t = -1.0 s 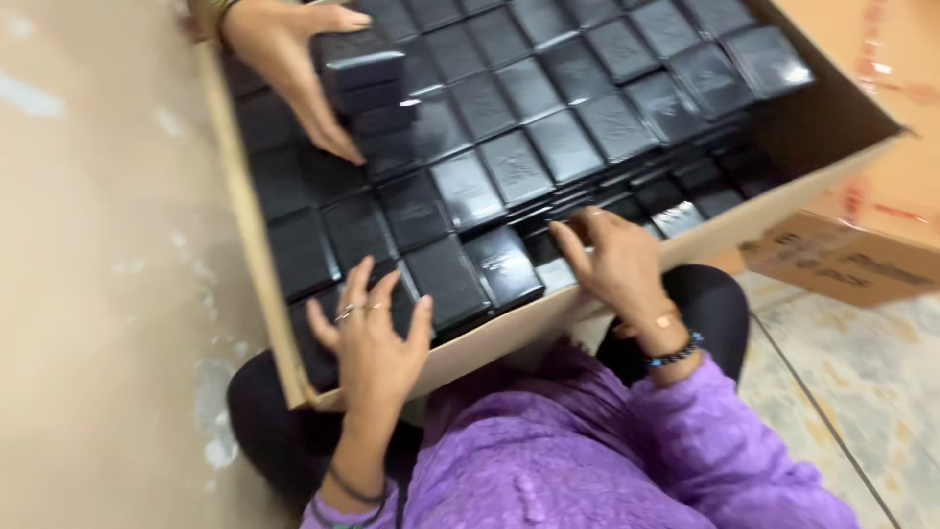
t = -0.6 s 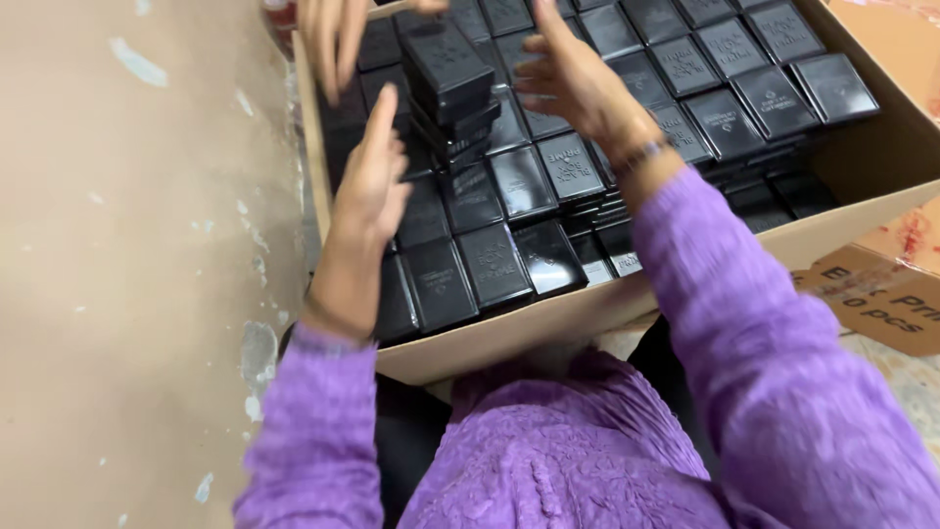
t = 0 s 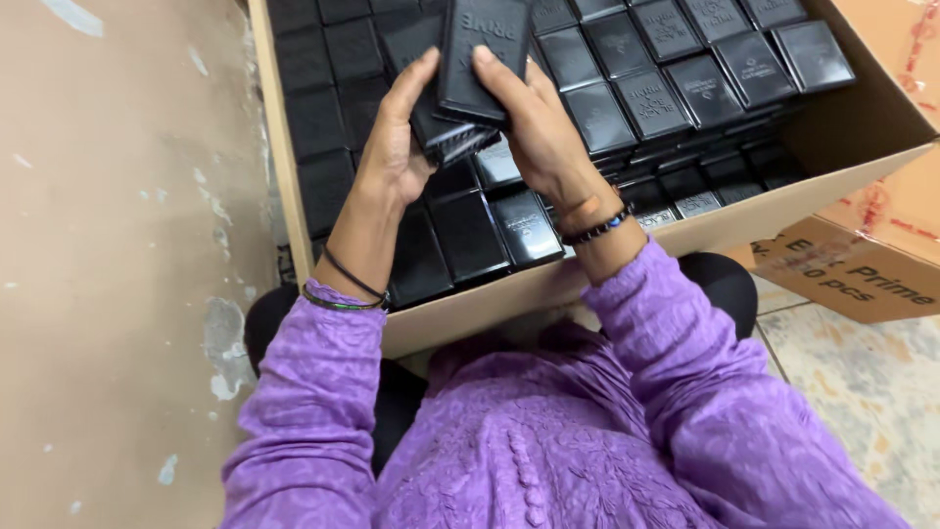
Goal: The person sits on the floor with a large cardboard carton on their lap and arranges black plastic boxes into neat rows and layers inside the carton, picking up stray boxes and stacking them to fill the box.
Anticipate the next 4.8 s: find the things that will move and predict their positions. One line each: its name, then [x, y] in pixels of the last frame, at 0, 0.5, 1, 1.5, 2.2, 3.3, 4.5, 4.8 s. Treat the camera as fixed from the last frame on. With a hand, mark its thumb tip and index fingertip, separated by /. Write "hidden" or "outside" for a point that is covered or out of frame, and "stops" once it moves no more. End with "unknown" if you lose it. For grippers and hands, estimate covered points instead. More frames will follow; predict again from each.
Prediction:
large open cardboard carton: [566, 147] [566, 147] [566, 147] [566, 147] [566, 147] [543, 197] [554, 120] [554, 120]
stack of black plastic boxes: [452, 85] [392, 122] [617, 159] [603, 215] [573, 203] stops
left hand: [420, 56]/[452, 58] [351, 113]/[380, 99] [597, 219]/[513, 121] [569, 302]/[538, 216] [561, 283]/[539, 214] [420, 338]/[383, 330] [342, 45]/[367, 75] outside/[446, 28]
right hand: [491, 56]/[471, 51] [528, 212]/[556, 188] [626, 200]/[624, 113] [601, 213]/[598, 229] [610, 210]/[635, 175] [476, 312]/[491, 313] outside outside/[408, 1]

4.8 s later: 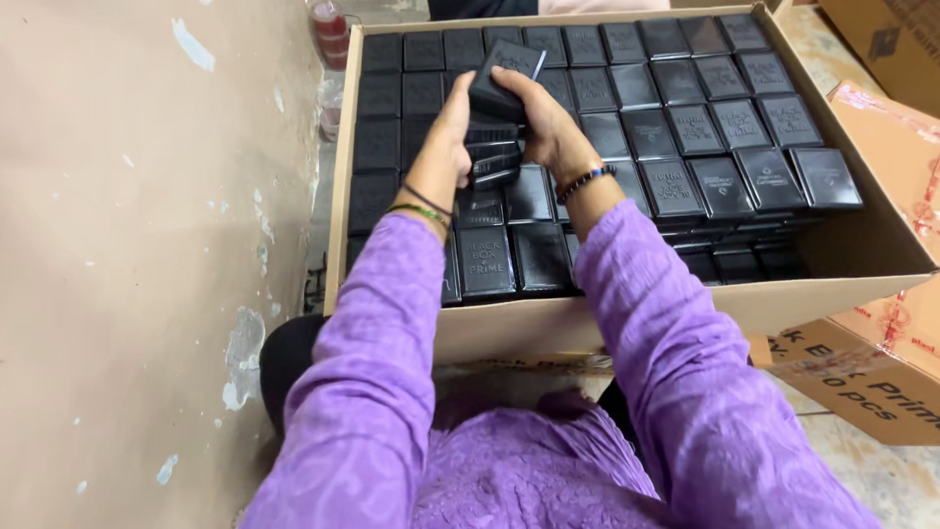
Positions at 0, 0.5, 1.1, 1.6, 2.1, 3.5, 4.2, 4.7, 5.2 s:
large open cardboard carton: [602, 184] [602, 184] [602, 184] [602, 184] [602, 184] [592, 205] [572, 279] [562, 270] [612, 226]
stack of black plastic boxes: [496, 118] [467, 145] [596, 226] [713, 238] [641, 272] [572, 222] stops
small stack of black plastic boxes: [507, 76] [652, 168] [621, 219] [597, 258] [597, 258] hidden hidden hidden hidden
left hand: [474, 62]/[499, 106] [438, 104]/[473, 111] [596, 226]/[530, 153] [647, 311]/[601, 231] [619, 334]/[595, 250] [386, 303]/[390, 298] [379, 297]/[397, 297] [381, 303]/[399, 301] [434, 308]/[446, 320]
right hand: [496, 57]/[472, 81] [665, 159]/[657, 154] [611, 271]/[624, 182] [710, 231]/[685, 238] [632, 269]/[662, 283] [560, 291]/[595, 262] [588, 268]/[627, 246] [590, 286]/[629, 265] [605, 160]/[588, 167]

